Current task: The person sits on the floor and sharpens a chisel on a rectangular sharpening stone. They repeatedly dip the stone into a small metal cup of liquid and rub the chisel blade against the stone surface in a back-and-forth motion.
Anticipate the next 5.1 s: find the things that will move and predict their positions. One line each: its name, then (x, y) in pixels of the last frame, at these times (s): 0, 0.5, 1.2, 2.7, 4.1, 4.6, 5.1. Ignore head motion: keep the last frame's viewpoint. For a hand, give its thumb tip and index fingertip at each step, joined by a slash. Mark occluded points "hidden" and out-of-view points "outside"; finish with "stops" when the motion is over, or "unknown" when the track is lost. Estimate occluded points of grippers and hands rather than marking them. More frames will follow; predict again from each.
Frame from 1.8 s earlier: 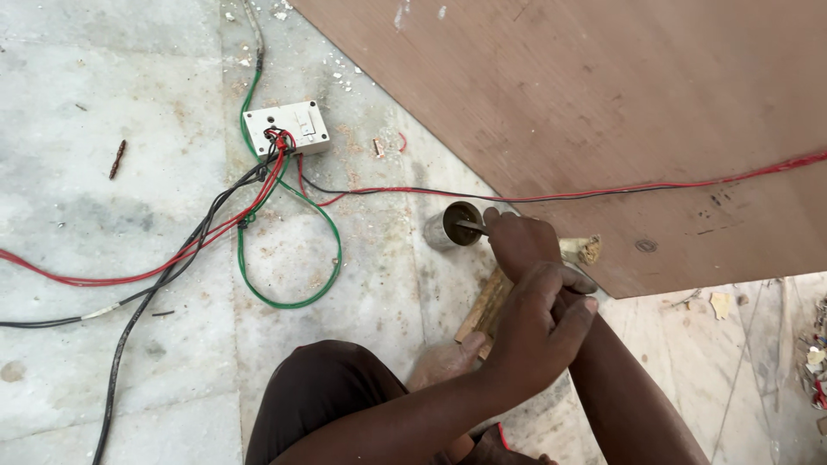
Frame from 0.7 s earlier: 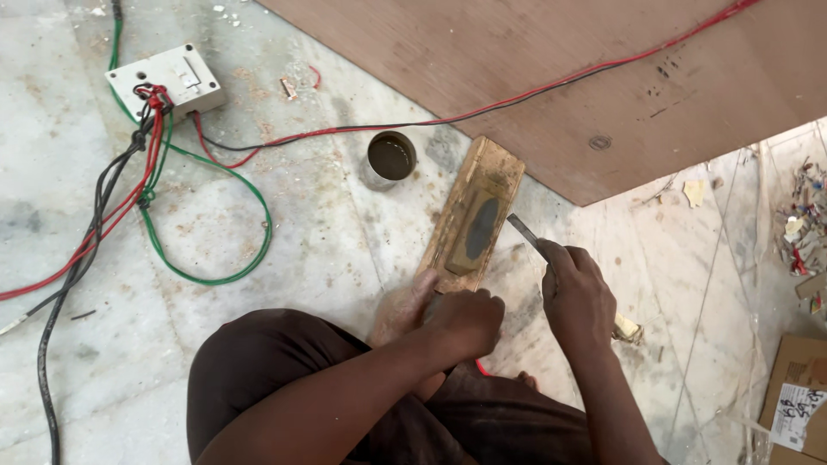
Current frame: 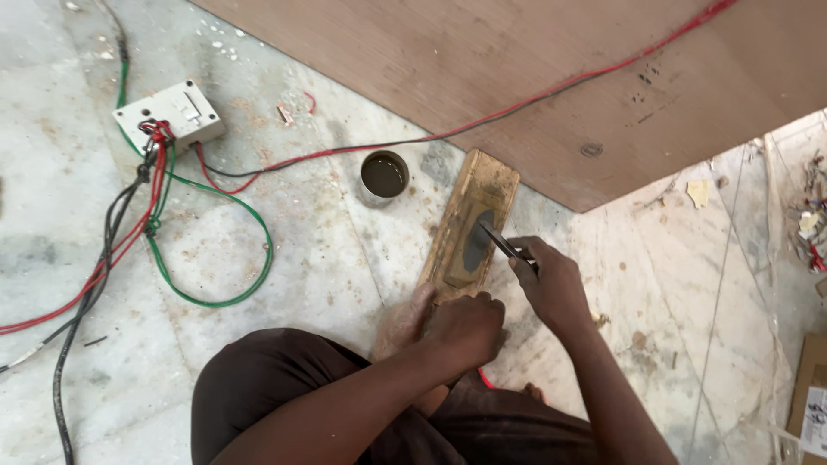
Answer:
metal chisel with worn wooden handle: (539, 274) (446, 182) (555, 270) (546, 274) (545, 268) (545, 292) (546, 298)
left hand: (502, 338)/(490, 322) (512, 334)/(496, 314) (505, 319)/(488, 307) (490, 309)/(488, 256) (478, 286)/(493, 236) (477, 324)/(494, 257) (481, 342)/(489, 276)
right hand: (515, 262)/(515, 242) (419, 182)/(409, 180) (529, 259)/(524, 238) (520, 270)/(517, 272) (511, 253)/(514, 252) (513, 274)/(515, 272) (515, 294)/(516, 288)

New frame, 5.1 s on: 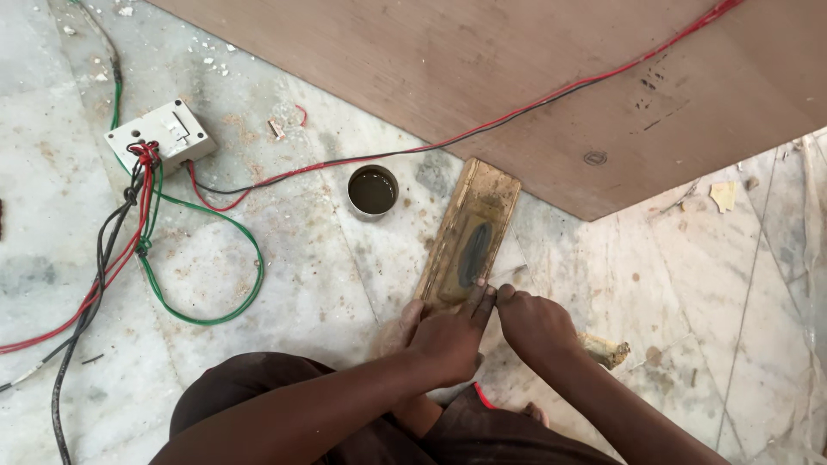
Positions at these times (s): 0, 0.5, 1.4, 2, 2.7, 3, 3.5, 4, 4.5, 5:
metal chisel with worn wooden handle: (545, 318) (544, 320) (549, 279) (546, 312) (544, 316) (547, 295) (545, 303) (546, 279) (538, 317) (551, 284)
left hand: (475, 361)/(486, 292) (475, 358)/(484, 287) (478, 320)/(495, 256) (471, 345)/(495, 273) (472, 347)/(490, 271) (475, 333)/(493, 261) (467, 344)/(489, 270) (477, 305)/(497, 241) (457, 337)/(483, 274) (472, 297)/(493, 254)
right hand: (514, 311)/(515, 306) (513, 312)/(515, 303) (516, 271)/(518, 266) (512, 296)/(513, 290) (509, 297)/(509, 290) (510, 282)/(511, 279) (510, 292)/(512, 287) (512, 266)/(514, 263) (502, 297)/(503, 290) (516, 275)/(518, 272)

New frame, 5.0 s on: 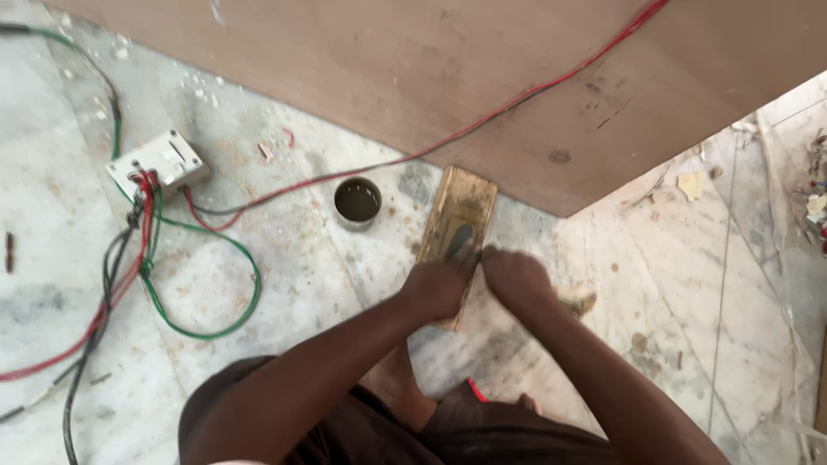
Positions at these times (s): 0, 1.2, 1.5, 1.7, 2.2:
metal chisel with worn wooden handle: (529, 274) (503, 289) (506, 294) (505, 269) (506, 285)
left hand: (454, 292)/(472, 250) (444, 319)/(457, 269) (444, 327)/(457, 273) (447, 305)/(457, 253) (448, 312)/(456, 259)
right hand: (496, 268)/(498, 266) (475, 280)/(484, 279) (481, 283)/(487, 281) (482, 260)/(484, 255) (482, 273)/(483, 268)

